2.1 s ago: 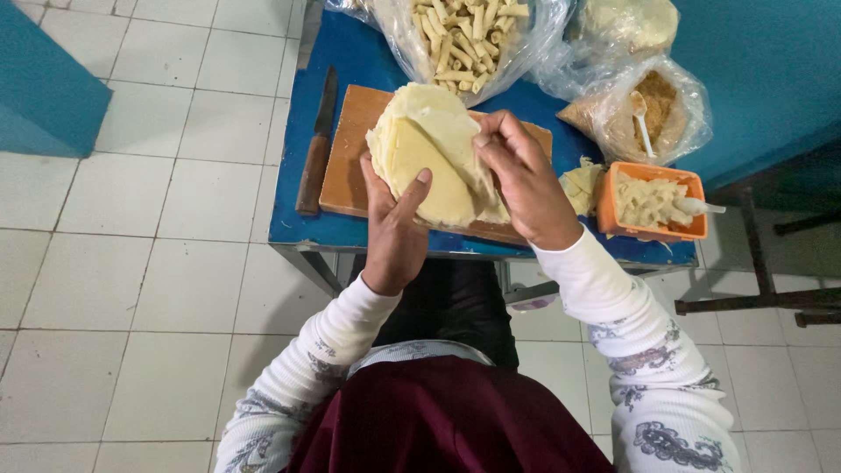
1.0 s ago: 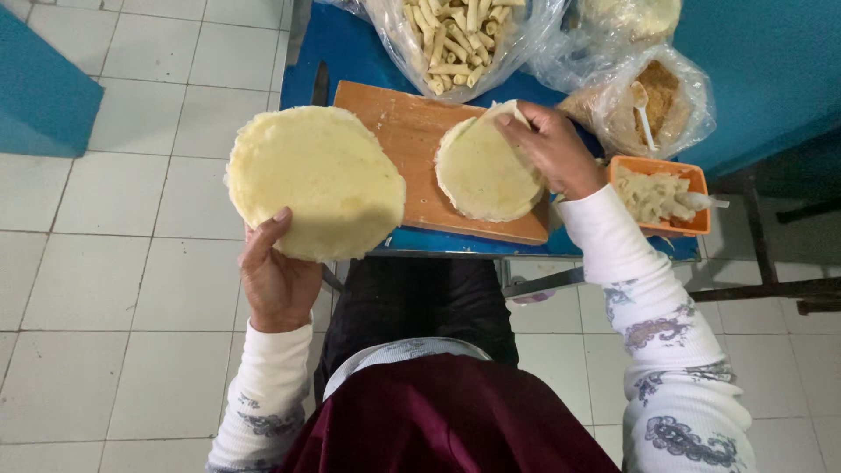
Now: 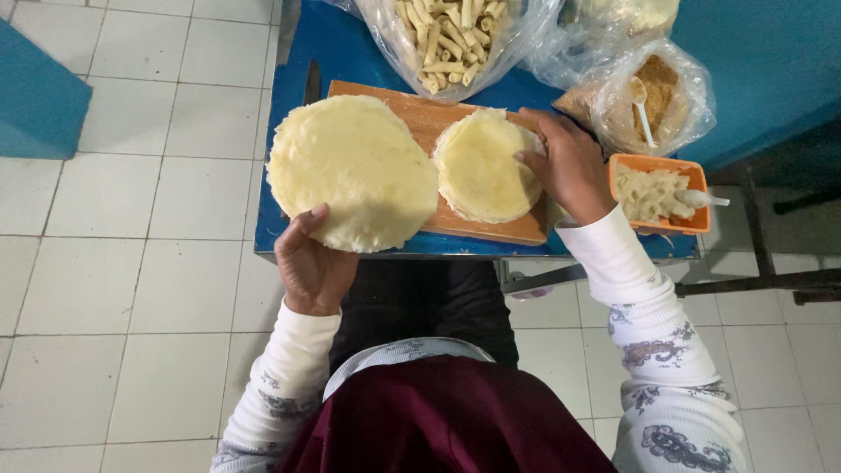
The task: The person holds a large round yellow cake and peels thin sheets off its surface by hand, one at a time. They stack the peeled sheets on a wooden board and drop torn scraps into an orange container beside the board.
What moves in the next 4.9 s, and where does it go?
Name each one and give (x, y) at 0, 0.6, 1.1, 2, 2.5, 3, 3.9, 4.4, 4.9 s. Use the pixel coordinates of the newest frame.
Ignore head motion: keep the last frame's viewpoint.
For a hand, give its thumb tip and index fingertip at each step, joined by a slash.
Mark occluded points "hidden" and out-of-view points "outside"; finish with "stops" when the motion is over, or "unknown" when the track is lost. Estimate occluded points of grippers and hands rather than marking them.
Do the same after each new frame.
thick stack of round yellow sheets: (352, 172) (403, 145) (415, 156) (421, 167) (418, 167) (384, 187) (326, 184) (325, 183) (343, 181)
thin round yellow sheet: (488, 166) (513, 139) (513, 139) (513, 139) (513, 139) (513, 139) hidden hidden hidden
thin round yellow sheet: hidden (419, 143) (433, 142) (451, 153) (461, 171) (528, 125) (490, 161) stops
left hand: (319, 210)/(323, 172) (362, 162)/(394, 119) (429, 179)/(404, 122) (424, 185)/(404, 133) (428, 197)/(408, 142) (348, 215)/(339, 166) (288, 218)/(286, 177) (290, 218)/(286, 175) (309, 213)/(301, 171)
right hand: (520, 157)/(526, 111) (429, 191)/(436, 174) (452, 178)/(447, 175) (474, 159)/(471, 170) (459, 147)/(466, 151) (567, 67)/(555, 71) (511, 139)/(530, 128) (490, 207)/(493, 197) (486, 212)/(491, 200)

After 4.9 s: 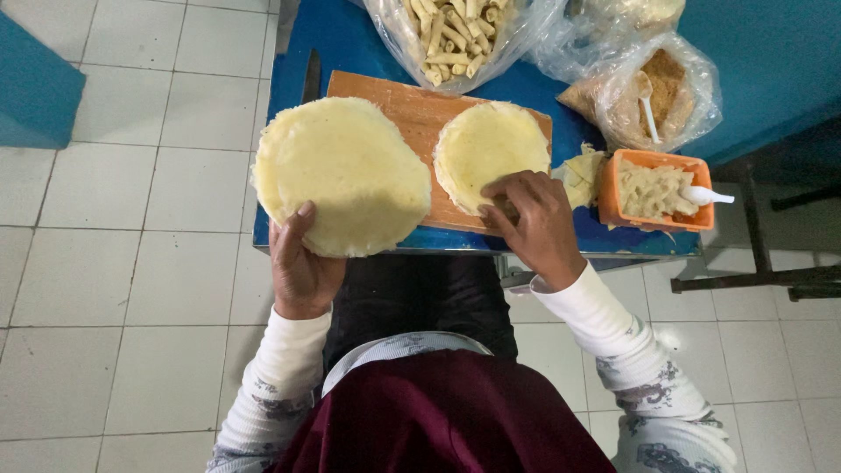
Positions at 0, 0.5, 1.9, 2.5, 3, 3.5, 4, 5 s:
thick stack of round yellow sheets: (342, 176) (345, 171) (419, 144) (430, 147) (426, 153) (419, 152) (424, 164) (312, 178)
thin round yellow sheet: (491, 155) (520, 130) stops
thin round yellow sheet: hidden hidden (453, 128) (460, 127) (462, 135) (453, 138) (468, 153) (520, 144)
left hand: (307, 208)/(299, 165) (313, 204)/(303, 161) (445, 173)/(417, 121) (442, 176)/(429, 129) (428, 175)/(422, 132) (421, 173)/(411, 128) (415, 183)/(400, 137) (258, 207)/(275, 169)
right hand: (486, 208)/(492, 196) (488, 210)/(491, 202) (470, 150)/(460, 152) (455, 170)/(449, 182) (480, 155)/(478, 162) (458, 145)/(464, 130) (497, 106)/(495, 115) (539, 91)/(548, 95)

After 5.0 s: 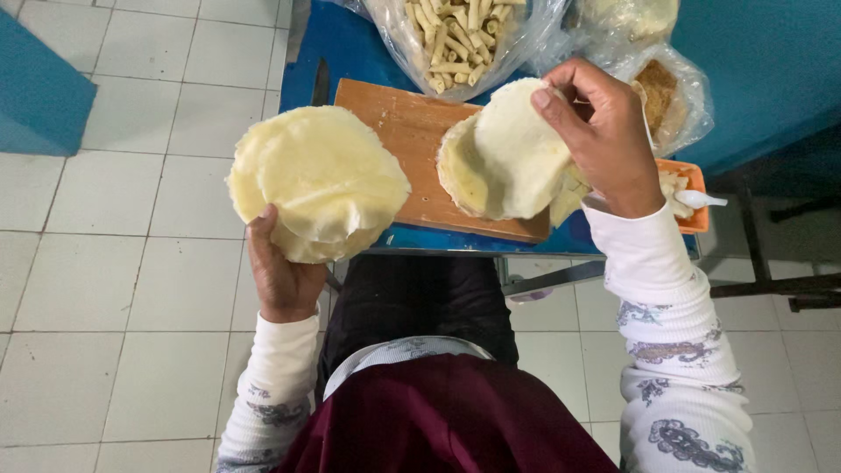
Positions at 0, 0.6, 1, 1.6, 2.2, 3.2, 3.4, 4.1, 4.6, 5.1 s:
thick stack of round yellow sheets: (318, 183) (318, 185) (320, 186) (348, 182) (394, 147) (350, 181) (355, 180) (378, 147) (392, 154) (403, 161)
thin round yellow sheet: (520, 150) (492, 170) (490, 169) (479, 176) (479, 176) hidden hidden hidden hidden hidden
thin round yellow sheet: (328, 175) (331, 174) (335, 175) (362, 172) (408, 140) (492, 163) (491, 164) (510, 151) stops
thin round yellow sheet: hidden hidden hidden hidden hidden hidden hidden (389, 138) (404, 135) (416, 140)
left hand: (266, 210)/(283, 173) (267, 212)/(279, 177) (271, 212)/(279, 178) (300, 206)/(317, 174) (373, 168)/(377, 128) (294, 199)/(314, 164) (299, 198)/(316, 162) (327, 177)/(366, 132) (393, 182)/(371, 129) (398, 183)/(379, 133)
right hand: (538, 100)/(546, 103) (508, 130)/(507, 118) (505, 146)/(499, 117) (464, 139)/(461, 132) (412, 179)/(422, 161) (511, 125)/(512, 117) (511, 137)/(514, 119) (393, 187)/(400, 168) (427, 165)/(426, 166) (438, 170)/(429, 175)

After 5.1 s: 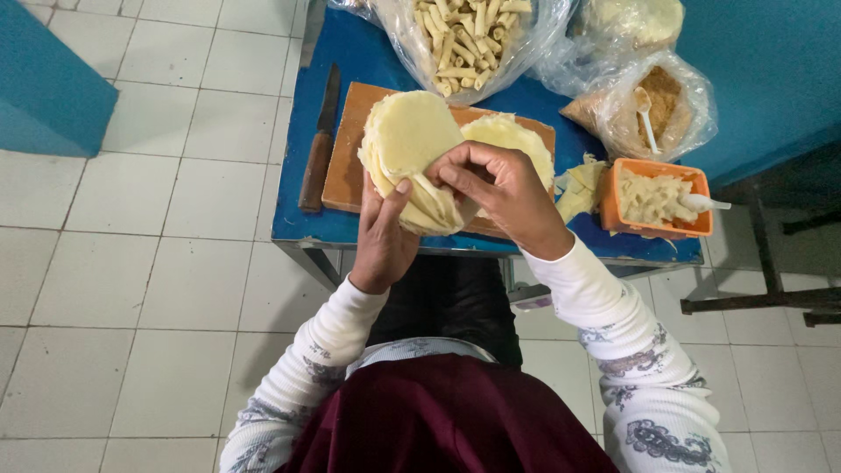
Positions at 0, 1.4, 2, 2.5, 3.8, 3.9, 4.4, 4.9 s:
thick stack of round yellow sheets: (410, 163) (422, 168) (420, 160) (410, 177) (368, 184) (371, 180) (402, 147) (416, 159)
thin round yellow sheet: (423, 142) (430, 152) (430, 149) (464, 135) (493, 156) (507, 152) stops
left hand: (405, 183)/(388, 136) (409, 194)/(390, 133) (441, 189)/(384, 114) (396, 200)/(390, 157) (322, 203)/(324, 171) (305, 196)/(335, 165) (337, 168)/(384, 126) (430, 189)/(403, 134)
right hand: (444, 171)/(435, 176) (444, 180)/(441, 190) (436, 176)/(441, 164) (496, 91)/(515, 101) (512, 143)/(522, 129) (503, 145)/(508, 118) (421, 215)/(427, 180) (454, 179)/(447, 184)

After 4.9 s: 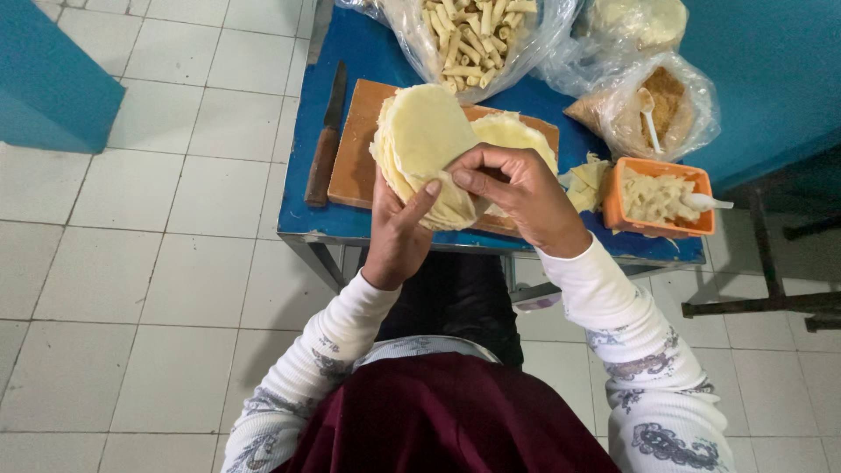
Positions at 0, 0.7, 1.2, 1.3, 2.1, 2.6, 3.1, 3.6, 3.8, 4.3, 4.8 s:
thick stack of round yellow sheets: (420, 156) (430, 160) (420, 161) (417, 170) (226, 199) (288, 195) (356, 174) (369, 165) (373, 161) (309, 178) (194, 210)
thin round yellow sheet: (434, 137) (442, 145) (436, 142) (439, 160) (409, 168) (401, 160) hidden hidden hidden hidden (361, 137)
thin round yellow sheet: hidden hidden hidden hidden hidden hidden (377, 160) (414, 147) (421, 160) (411, 127) (411, 167)
left hand: (435, 185)/(408, 131) (449, 204)/(396, 117) (429, 197)/(402, 130) (422, 207)/(400, 139) (201, 253)/(174, 198) (259, 244)/(238, 194) (317, 207)/(321, 164) (381, 198)/(363, 162) (393, 189)/(360, 152) (284, 212)/(274, 179) (158, 252)/(157, 212)
right hand: (459, 176)/(451, 181) (451, 185)/(456, 189) (435, 174)/(447, 150) (435, 157)/(445, 146) (420, 130)/(413, 135) (407, 129)/(400, 108) (388, 158)/(392, 151) (428, 136)/(416, 134) (427, 137)/(408, 129) (423, 73)/(422, 61) (395, 120)/(393, 117)

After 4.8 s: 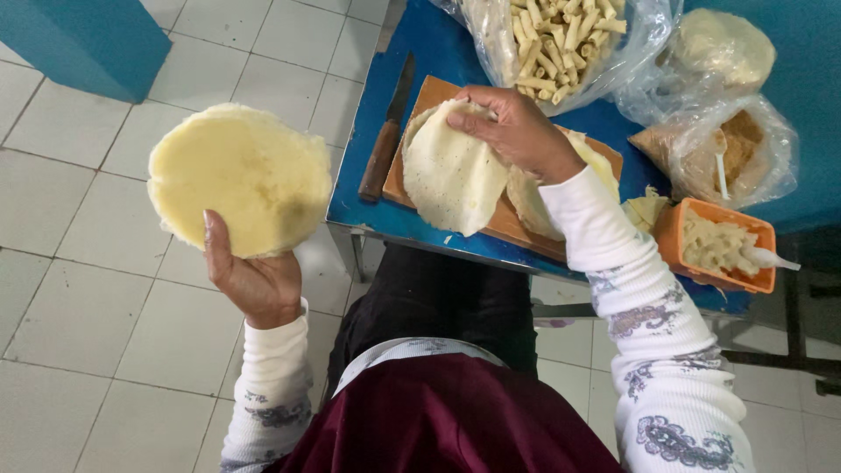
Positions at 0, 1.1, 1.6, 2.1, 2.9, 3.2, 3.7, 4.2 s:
thick stack of round yellow sheets: (240, 181) (284, 184) (339, 168) (417, 131) (448, 146) (452, 152) (463, 163) (464, 166)
thin round yellow sheet: (455, 168) (442, 168) (444, 168) hidden hidden hidden (414, 139) (414, 139)
thin round yellow sheet: hidden hidden hidden (430, 119) (463, 131) (468, 135) (478, 146) (479, 151)
left hand: (202, 219)/(204, 177) (246, 219)/(245, 183) (260, 200)/(290, 154) (394, 169)/(391, 124) (443, 178)/(439, 139) (447, 182)/(442, 144) (448, 194)/(452, 145) (451, 197)/(448, 143)
right hand: (451, 120)/(449, 115) (423, 130)/(423, 122) (421, 108)/(426, 105) (429, 176)/(441, 157) (477, 173)/(472, 181) (474, 179)/(464, 177) (481, 193)/(471, 179) (496, 181)/(479, 172)

